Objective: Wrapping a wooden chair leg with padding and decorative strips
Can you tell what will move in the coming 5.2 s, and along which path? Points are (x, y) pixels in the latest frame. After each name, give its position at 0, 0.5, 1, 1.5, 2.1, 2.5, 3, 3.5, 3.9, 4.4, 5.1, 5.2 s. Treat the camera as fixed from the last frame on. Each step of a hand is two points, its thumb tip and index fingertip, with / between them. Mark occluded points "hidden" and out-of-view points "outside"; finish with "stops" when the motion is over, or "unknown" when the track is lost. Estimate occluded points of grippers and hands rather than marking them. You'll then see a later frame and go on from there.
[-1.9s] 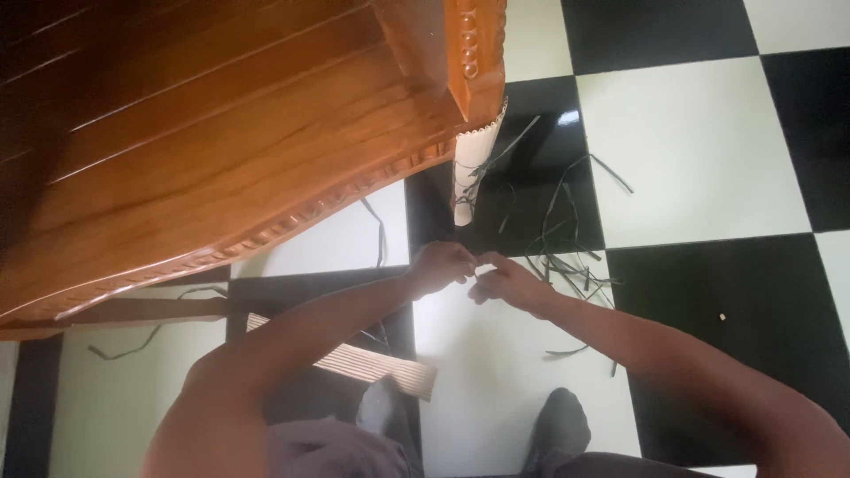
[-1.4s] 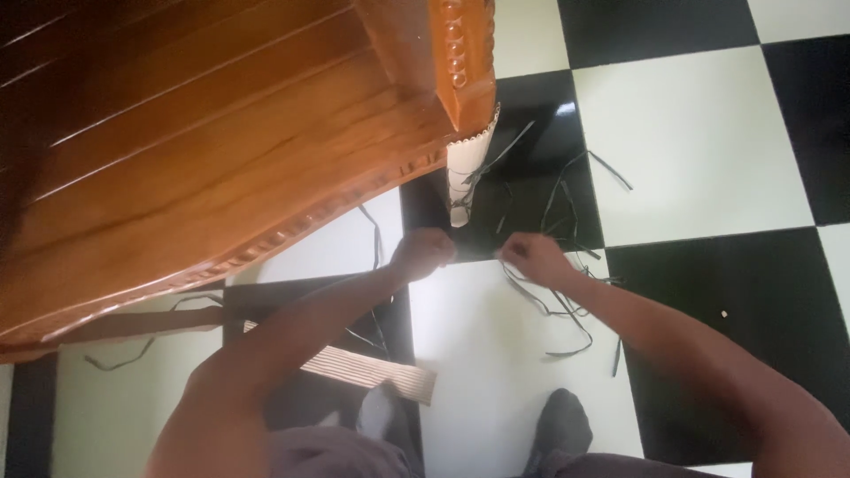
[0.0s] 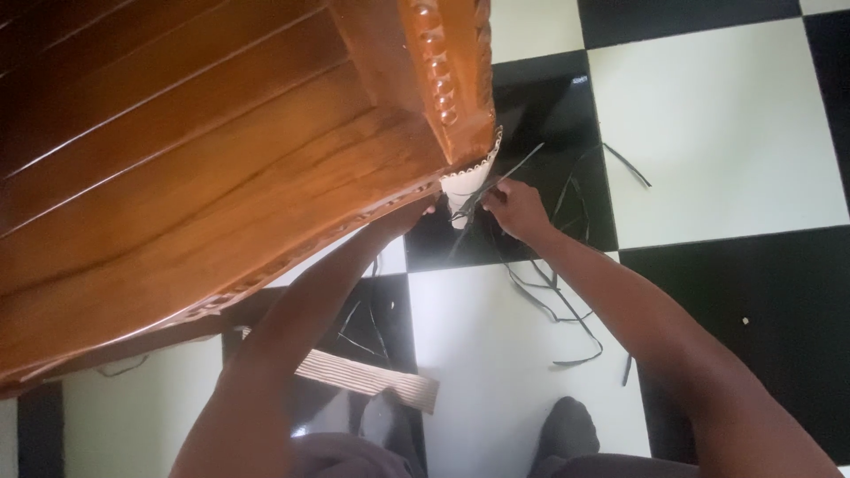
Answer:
thin black plastic tying strip: (462, 212) (468, 214) (468, 214) (462, 196) (474, 195) (476, 198) (480, 192) (480, 188) (476, 197) (472, 200) (478, 208) (478, 208)
left hand: (433, 203)/(435, 207) (438, 227)/(440, 232) (435, 235)/(439, 235) (448, 200)/(454, 198) (478, 211)/(478, 209) (483, 211)/(484, 206) (457, 207)/(470, 204) (468, 207)/(469, 206) (477, 207)/(481, 203) (480, 219)/(470, 228) (480, 223)/(482, 221) (477, 222)/(481, 218)
right hand: (486, 198)/(486, 197) (505, 228)/(500, 225) (507, 251)/(500, 250) (489, 228)/(497, 236) (498, 228)/(508, 236) (493, 237)/(500, 242) (516, 227)/(523, 231) (524, 238)/(535, 245) (499, 239)/(505, 245) (484, 212)/(484, 210) (486, 205)/(477, 197) (487, 206)/(477, 198)

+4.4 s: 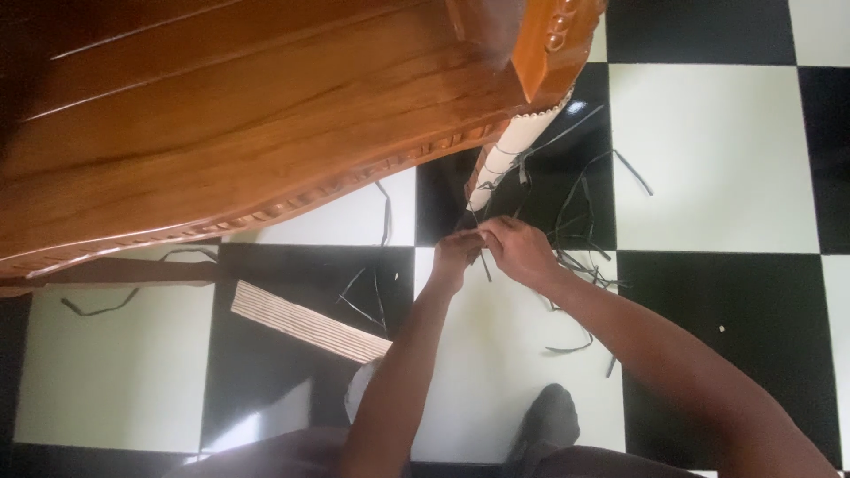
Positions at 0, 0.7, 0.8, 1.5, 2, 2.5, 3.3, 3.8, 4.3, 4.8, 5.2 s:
left hand: (484, 240)/(476, 247) (480, 245)/(482, 244) (477, 244)/(480, 241) (466, 230)/(472, 232) (463, 219)/(477, 220) (476, 239)/(474, 229) (459, 234)/(462, 233) (453, 228)/(456, 226) (463, 235)/(474, 234) (467, 258)/(472, 238) (457, 232)/(461, 230)
right hand: (487, 234)/(486, 233) (487, 229)/(478, 221) (488, 230)/(478, 221) (485, 231)/(484, 235) (487, 226)/(489, 231) (491, 235)/(485, 234) (509, 236)/(504, 230) (523, 209)/(525, 209) (518, 214)/(524, 228) stops

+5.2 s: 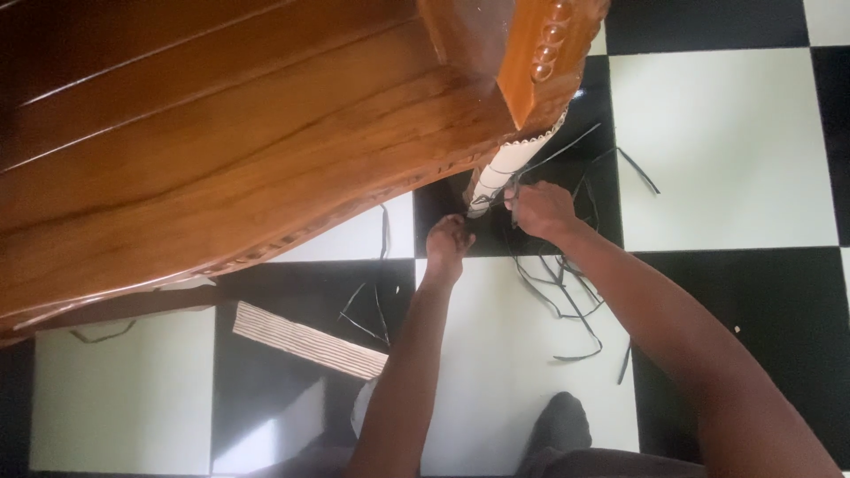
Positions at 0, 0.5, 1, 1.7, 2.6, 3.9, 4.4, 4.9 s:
left hand: (455, 222)/(459, 220) (485, 242)/(484, 237) (487, 240)/(488, 233) (485, 243)/(487, 242) (470, 226)/(479, 228) stops
right hand: (514, 196)/(522, 214) (511, 252)/(510, 246) (509, 238)/(509, 234) (485, 224)/(481, 222) (487, 227)/(491, 231) (491, 226)/(490, 230) (491, 227)/(486, 229) (487, 228)/(483, 228)

